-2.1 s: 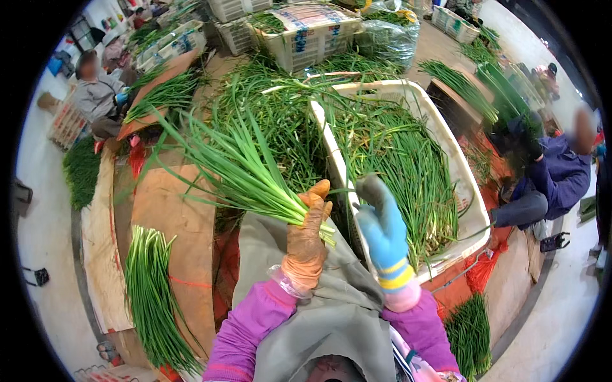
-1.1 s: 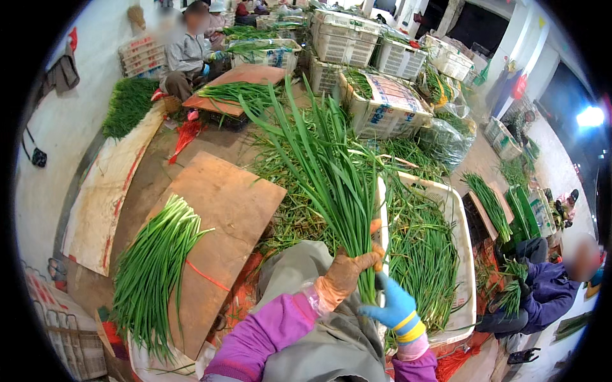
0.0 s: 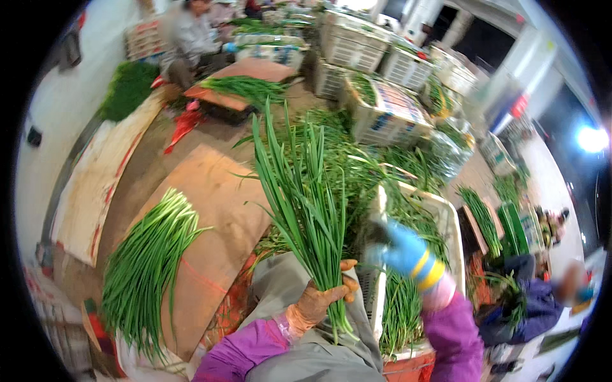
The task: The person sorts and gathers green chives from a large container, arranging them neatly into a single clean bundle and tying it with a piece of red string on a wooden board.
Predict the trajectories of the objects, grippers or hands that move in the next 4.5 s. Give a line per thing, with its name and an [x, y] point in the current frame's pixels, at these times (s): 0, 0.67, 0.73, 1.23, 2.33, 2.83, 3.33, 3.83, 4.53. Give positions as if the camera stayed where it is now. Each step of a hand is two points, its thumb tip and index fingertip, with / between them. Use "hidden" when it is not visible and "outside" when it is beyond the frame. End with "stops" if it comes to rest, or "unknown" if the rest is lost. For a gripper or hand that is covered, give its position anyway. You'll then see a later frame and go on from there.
small bunch of trimmed green chives: [311, 220] [132, 264] [129, 266] [153, 256] hidden hidden hidden hidden hidden
large bundle of green chives: [146, 265] [146, 265] [146, 265] [146, 265] [146, 251] [143, 250] [143, 253] [147, 256] [158, 261]
red string: [203, 277] [203, 277] [203, 277] [203, 277] [180, 258] [185, 236] [170, 228] [174, 241] [170, 243]
left hand: [347, 288]/[350, 265] [93, 261]/[90, 241] [81, 285]/[78, 270] [157, 260]/[113, 216] [176, 255]/[153, 213] [178, 250]/[152, 216] [158, 232]/[151, 215] [163, 218]/[160, 219] [153, 223]/[146, 227]
right hand: [368, 255]/[377, 213] [218, 220]/[211, 215] [199, 218]/[194, 215] [184, 224]/[182, 222] [189, 257]/[185, 251] [182, 244]/[180, 242] [176, 236]/[179, 235] [179, 243]/[181, 242] [176, 248]/[179, 246]

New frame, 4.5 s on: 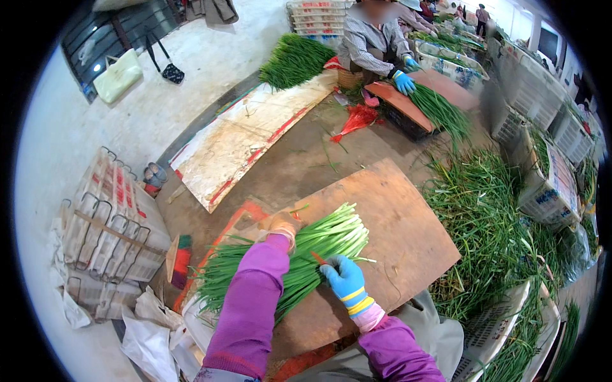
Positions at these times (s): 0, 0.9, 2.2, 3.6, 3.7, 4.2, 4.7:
large bundle of green chives: [292, 260] [296, 265] [298, 277] [294, 285] [292, 285] [288, 288] [304, 284]
red string: [319, 259] [317, 273] [321, 248] [331, 277] [332, 278] [330, 280] [329, 265]
left hand: [305, 222]/[293, 220] [304, 221]/[307, 221] [321, 251]/[323, 247] [326, 268]/[328, 267] [322, 267]/[324, 266] [325, 269]/[327, 266] [328, 282]/[316, 259]
right hand: [325, 267]/[328, 265] [323, 278]/[324, 271] [332, 259]/[337, 261] [352, 269]/[360, 253] [394, 254]/[406, 240] [359, 263]/[374, 230] [325, 269]/[324, 256]

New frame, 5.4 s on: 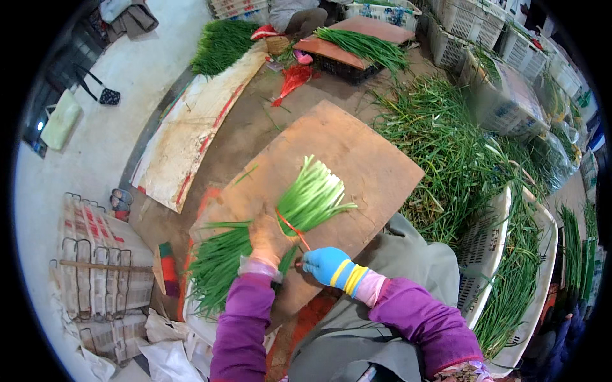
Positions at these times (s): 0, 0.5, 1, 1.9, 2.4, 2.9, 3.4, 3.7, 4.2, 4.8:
large bundle of green chives: [268, 234] [259, 250] [138, 239] [195, 182] [305, 157] [323, 225] [317, 223] [326, 219] [325, 222] [328, 217]
red string: [292, 227] hidden hidden hidden [263, 254] [298, 253] [293, 241] [292, 239] [292, 237] [287, 226]
left hand: [298, 236]/[269, 205] [285, 247]/[311, 241] [222, 271]/[214, 249] [286, 257]/[264, 235] [285, 268]/[252, 232] [240, 270]/[213, 237] [230, 267]/[225, 253] [277, 275]/[272, 270] [266, 271]/[260, 267] [269, 289]/[262, 285]
right hand: [304, 267]/[304, 262] [255, 226]/[273, 214] [233, 285]/[222, 210] [274, 279]/[269, 232] [272, 271]/[267, 241] [329, 261]/[324, 247] [305, 239]/[303, 237] [303, 236]/[301, 236] [297, 234]/[296, 235] [291, 233]/[289, 233]

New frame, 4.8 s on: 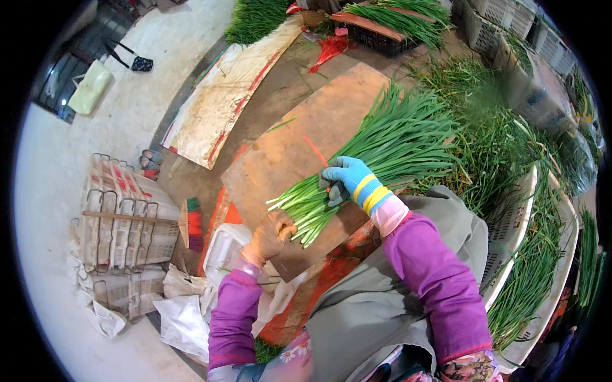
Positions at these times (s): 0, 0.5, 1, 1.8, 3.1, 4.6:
large bundle of green chives: [363, 160] [361, 155] [368, 168] [364, 168] [381, 162] [389, 157]
red string: [323, 164] [317, 148] [336, 185] [335, 192] [338, 200] [339, 197]
left hand: [297, 230]/[291, 227] [322, 203]/[301, 156] [299, 200]/[257, 165] [292, 216]/[293, 210] [351, 164]/[344, 149] [347, 212]/[339, 173]
right hand: [327, 171]/[325, 173] [326, 158]/[323, 160] [350, 199]/[349, 203] [352, 208]/[353, 211] [352, 220]/[356, 218] [345, 205]/[343, 208]

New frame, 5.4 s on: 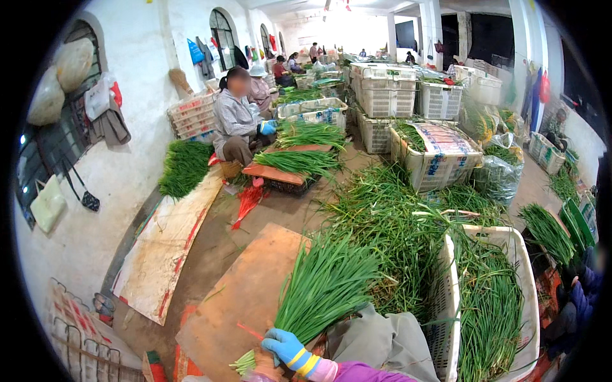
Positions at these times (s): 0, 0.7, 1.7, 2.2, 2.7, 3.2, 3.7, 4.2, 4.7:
large bundle of green chives: [311, 301] [285, 307] [425, 328] [522, 381] hidden hidden hidden hidden hidden
red string: [254, 333] [269, 330] outside hidden hidden hidden hidden hidden hidden
left hand: [286, 356]/[274, 338] [251, 326]/[290, 332] [381, 334]/[384, 347] [543, 353]/[523, 368] [555, 319]/[542, 334] [496, 284]/[485, 284] [465, 325]/[453, 324] [472, 340]/[463, 330] outside
right hand: [262, 342]/[261, 344] [348, 340]/[355, 300] [486, 328]/[487, 314] outside/[529, 368] unknown

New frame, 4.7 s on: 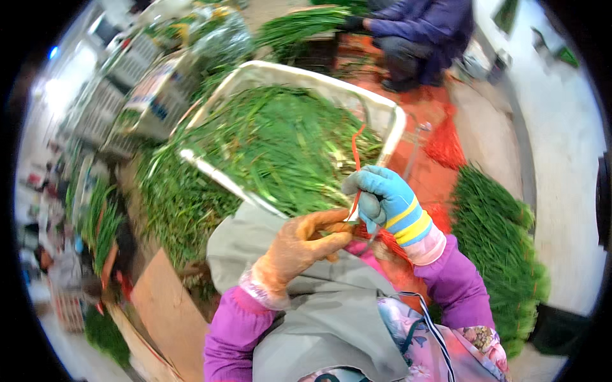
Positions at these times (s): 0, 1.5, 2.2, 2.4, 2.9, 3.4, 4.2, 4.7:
red string: [357, 186] [194, 347] [181, 341] stops
bunch of untrimmed green chives: hidden [294, 177] [297, 179] [291, 153] [295, 182] [307, 154] [270, 170] [251, 161]
left hand: [344, 231]/[347, 217] [152, 300]/[139, 289] [281, 211]/[289, 207] [268, 213]/[278, 209] [275, 209]/[288, 207] [276, 176]/[260, 180] [292, 187]/[310, 189] [272, 172]/[288, 166]
right hand: [362, 177]/[350, 189] [347, 148]/[356, 148] [331, 208]/[330, 171] [321, 171]/[320, 153] [320, 209]/[325, 170] [330, 176]/[336, 159] [301, 212]/[304, 169] [324, 181]/[343, 142]

